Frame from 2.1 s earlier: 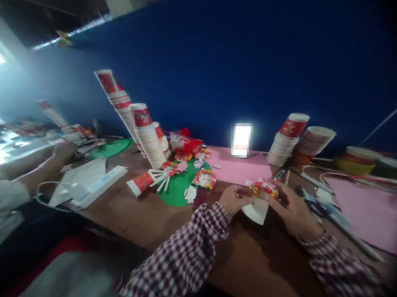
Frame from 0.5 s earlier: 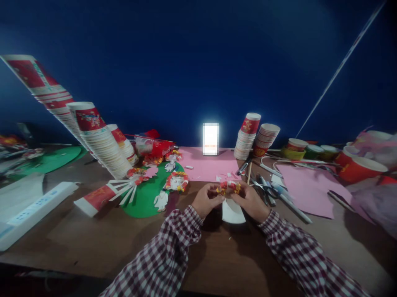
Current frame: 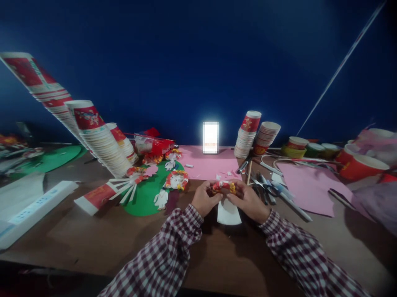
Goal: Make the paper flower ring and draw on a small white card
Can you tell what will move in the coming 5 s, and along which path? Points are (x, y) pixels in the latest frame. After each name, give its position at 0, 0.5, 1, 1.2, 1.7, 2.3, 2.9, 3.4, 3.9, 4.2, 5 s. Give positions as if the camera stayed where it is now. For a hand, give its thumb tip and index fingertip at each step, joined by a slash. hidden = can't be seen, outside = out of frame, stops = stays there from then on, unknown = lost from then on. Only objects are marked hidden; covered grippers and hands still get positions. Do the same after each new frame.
red and white paper cup cutout with curled flower ring: (226, 199) (220, 188) (214, 181) (215, 181) (214, 181) (213, 181) (217, 186) (219, 189) (223, 191) (229, 184) (221, 190)
left hand: (223, 195)/(221, 184) (215, 185)/(212, 179) (210, 180)/(205, 175) (211, 181)/(205, 175) (209, 181)/(204, 174) (209, 180)/(204, 174) (212, 183)/(207, 176) (215, 187)/(213, 181) (224, 193)/(222, 182) (222, 192)/(223, 182) (215, 185)/(214, 181)
right hand: (227, 195)/(225, 184) (231, 185)/(227, 182) (222, 195)/(222, 195) (222, 195)/(224, 197) (226, 189)/(228, 197) (224, 191)/(226, 198) (228, 187)/(224, 186) (227, 192)/(223, 188) (229, 188)/(225, 186) (242, 185)/(236, 178) (225, 197)/(236, 170)

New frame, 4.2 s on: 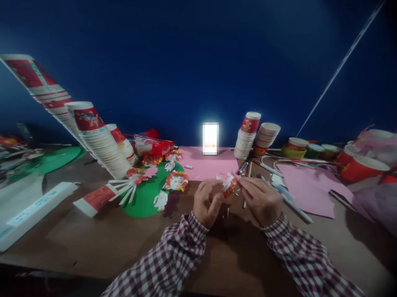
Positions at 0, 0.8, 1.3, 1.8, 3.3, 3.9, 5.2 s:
red and white paper cup cutout with curled flower ring: (229, 186) (221, 191) (228, 200) (229, 199) (228, 196) (228, 193) (226, 192)
left hand: (223, 194)/(223, 183) (215, 186)/(214, 182) (223, 191)/(224, 189) (225, 194)/(226, 191) (222, 197)/(225, 194) (223, 191)/(224, 190) (227, 190)/(224, 194)
right hand: (242, 186)/(236, 179) (225, 199)/(236, 171) (223, 195)/(226, 191) (225, 198)/(226, 189) (231, 194)/(225, 192) (227, 195)/(228, 185) (227, 194)/(226, 194)

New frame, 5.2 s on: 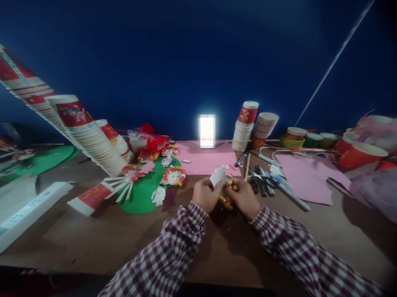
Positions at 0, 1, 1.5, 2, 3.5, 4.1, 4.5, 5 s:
left hand: (224, 182)/(222, 187) (218, 181)/(218, 185) (218, 183)/(218, 184) (219, 180)/(218, 182) (220, 186)/(221, 182) (220, 179)/(215, 190) (236, 203)/(222, 176) (220, 193)/(228, 180)
right hand: (224, 187)/(223, 187) (224, 186)/(224, 183) (223, 187)/(223, 183) (224, 186)/(222, 181) (225, 186)/(228, 182) (232, 181)/(236, 178) (230, 184)/(230, 182) (230, 185)/(226, 182)

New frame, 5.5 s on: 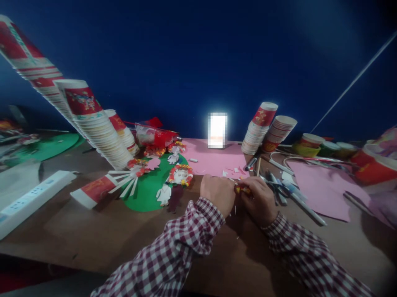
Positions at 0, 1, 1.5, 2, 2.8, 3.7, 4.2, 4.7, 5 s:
red and white paper cup cutout with curled flower ring: (238, 191) (224, 175) (229, 179) (234, 186) (239, 186) (234, 187) (232, 191) (240, 194) (241, 193)
left hand: (232, 186)/(231, 190) (221, 171)/(222, 174) (225, 173)/(225, 174) (230, 180)/(231, 179) (233, 173)/(229, 170) (226, 181)/(228, 173) (230, 181)/(226, 172) (232, 186)/(234, 179) (232, 187)/(233, 177)
right hand: (244, 190)/(239, 185) (233, 188)/(231, 195) (224, 200)/(229, 206) (239, 183)/(237, 176) (243, 180)/(238, 180) (240, 183)/(238, 186) (236, 187)/(238, 176) (241, 184)/(241, 177) (244, 181)/(242, 179)

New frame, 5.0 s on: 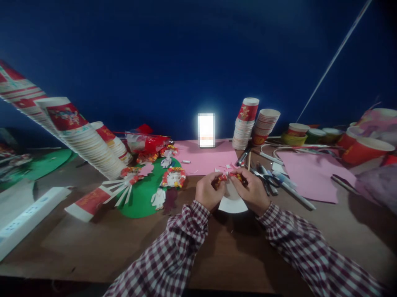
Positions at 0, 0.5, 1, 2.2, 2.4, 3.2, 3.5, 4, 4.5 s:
red and white paper cup cutout with curled flower ring: (231, 188) (232, 189) (230, 190) (231, 192) (231, 194) (232, 198) (233, 193) (231, 194) (232, 189)
left hand: (223, 183)/(224, 174) (226, 182)/(226, 173) (224, 181)/(225, 174) (225, 186)/(225, 168) (222, 186)/(226, 172) (228, 183)/(225, 173) (230, 187)/(220, 167) (228, 181)/(221, 171) (225, 183)/(217, 170)
right hand: (232, 177)/(231, 174) (229, 179)/(229, 175) (230, 180)/(228, 177) (228, 185)/(227, 174) (228, 187)/(226, 175) (227, 187)/(227, 174) (229, 182)/(234, 171) (228, 183)/(232, 172) (232, 179)/(235, 169)

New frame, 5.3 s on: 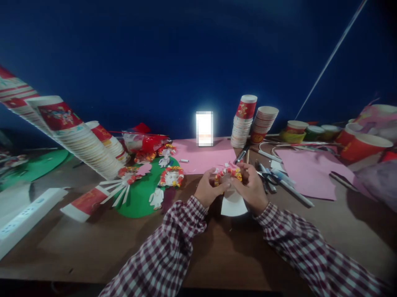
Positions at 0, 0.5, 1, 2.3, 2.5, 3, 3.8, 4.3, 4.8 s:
red and white paper cup cutout with curled flower ring: (231, 186) (230, 186) (235, 180) (237, 179) (236, 181) (230, 195) stops
right hand: (232, 177)/(237, 165) (232, 176)/(237, 165) (232, 175)/(232, 168) (237, 170)/(244, 163) (233, 173)/(240, 164) (226, 187)/(227, 169) (224, 188)/(227, 170) (223, 189)/(223, 173) (222, 189)/(225, 176)

